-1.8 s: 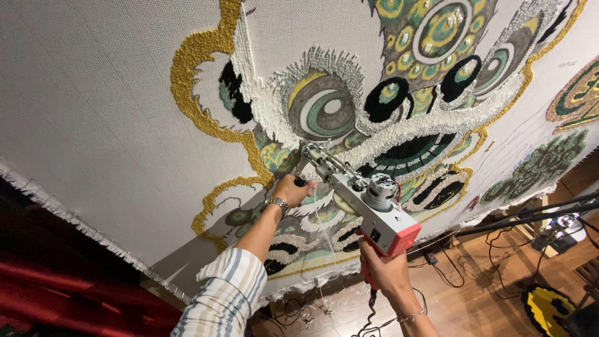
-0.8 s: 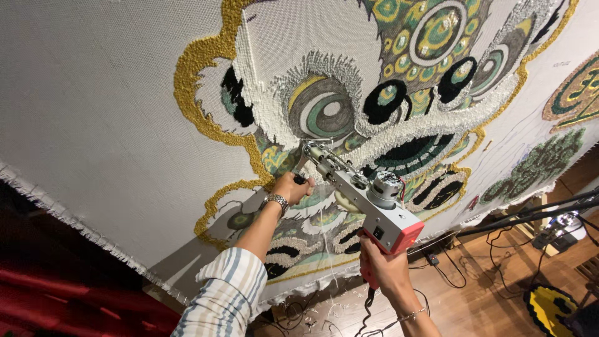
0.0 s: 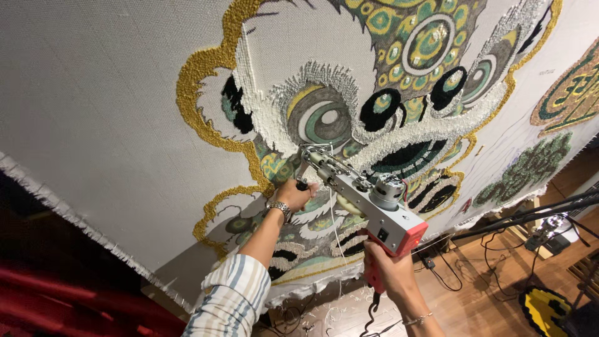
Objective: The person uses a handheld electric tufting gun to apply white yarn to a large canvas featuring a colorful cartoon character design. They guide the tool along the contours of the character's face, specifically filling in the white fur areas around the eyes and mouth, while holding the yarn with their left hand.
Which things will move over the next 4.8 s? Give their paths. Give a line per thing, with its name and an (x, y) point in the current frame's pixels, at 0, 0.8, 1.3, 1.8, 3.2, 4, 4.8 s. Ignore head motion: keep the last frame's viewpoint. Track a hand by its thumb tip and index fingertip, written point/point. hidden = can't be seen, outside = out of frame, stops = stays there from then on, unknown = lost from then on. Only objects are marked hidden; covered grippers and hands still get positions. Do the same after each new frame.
gray and red electric tufting gun: (374, 207) (414, 222) (404, 224) (397, 222) (373, 207) stops
left hand: (319, 188)/(316, 194) (354, 209)/(350, 216) (338, 217)/(339, 219) (330, 217)/(331, 224) (319, 193)/(316, 198) (314, 189)/(313, 197) (319, 187)/(316, 192)
right hand: (369, 244)/(368, 242) (425, 268)/(407, 254) (414, 266)/(397, 258) (407, 262)/(389, 254) (368, 242)/(366, 242) stops

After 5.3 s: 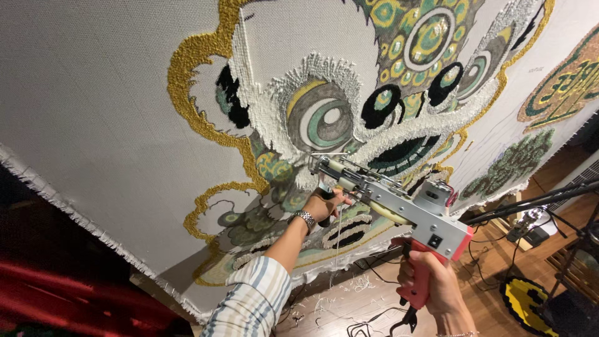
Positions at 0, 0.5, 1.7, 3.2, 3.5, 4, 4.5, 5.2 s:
gray and red electric tufting gun: (408, 213) (408, 217) (393, 214) (395, 215) (395, 213) (387, 207) (374, 202) (370, 202)
left hand: (343, 194)/(346, 195) (345, 203)/(344, 206) (326, 210)/(326, 215) (325, 213)/(329, 215) (326, 212)/(325, 217) (321, 210)/(317, 215) (314, 197)/(312, 201) (313, 195)/(305, 202)
right hand: (414, 255)/(396, 244) (417, 261)/(397, 252) (399, 256)/(379, 248) (404, 256)/(382, 250) (402, 254)/(381, 248) (393, 246)/(373, 242) (373, 240)/(356, 234) (363, 236)/(350, 233)

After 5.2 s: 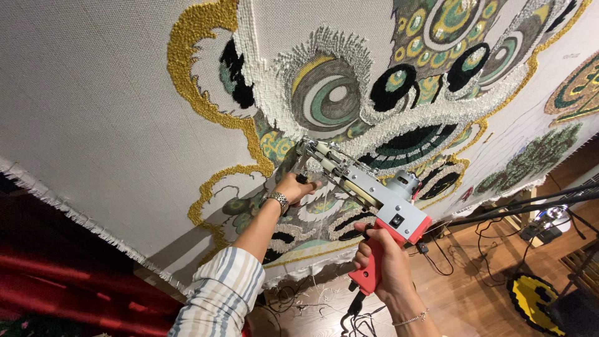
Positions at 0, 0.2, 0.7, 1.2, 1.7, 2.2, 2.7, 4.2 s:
left hand: (319, 184)/(311, 191) (315, 179)/(309, 190) (314, 174)/(307, 189) (316, 173)/(305, 185) (315, 172)/(309, 187) (315, 170)/(309, 185) (314, 168)/(307, 180) (316, 167)/(309, 175)

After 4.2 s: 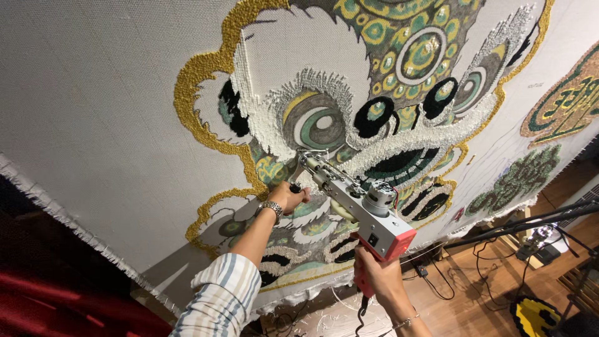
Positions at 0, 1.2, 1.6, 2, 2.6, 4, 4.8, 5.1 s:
gray and red electric tufting gun: (365, 213) (406, 228) (400, 227) (397, 224) (384, 219) (367, 214) (361, 220) (349, 226)
left hand: (311, 191)/(305, 198) (344, 218)/(347, 222) (337, 222)/(341, 228) (334, 219)/(338, 226) (331, 212)/(328, 220) (315, 200)/(307, 206) (319, 195)/(313, 208) (315, 196)/(302, 202)
right hand: (360, 250)/(356, 242) (414, 270)/(396, 257) (407, 268)/(390, 258) (403, 266)/(385, 255) (386, 258)/(370, 248) (358, 251)/(352, 249) (358, 257)/(355, 249) (351, 263)/(355, 249)

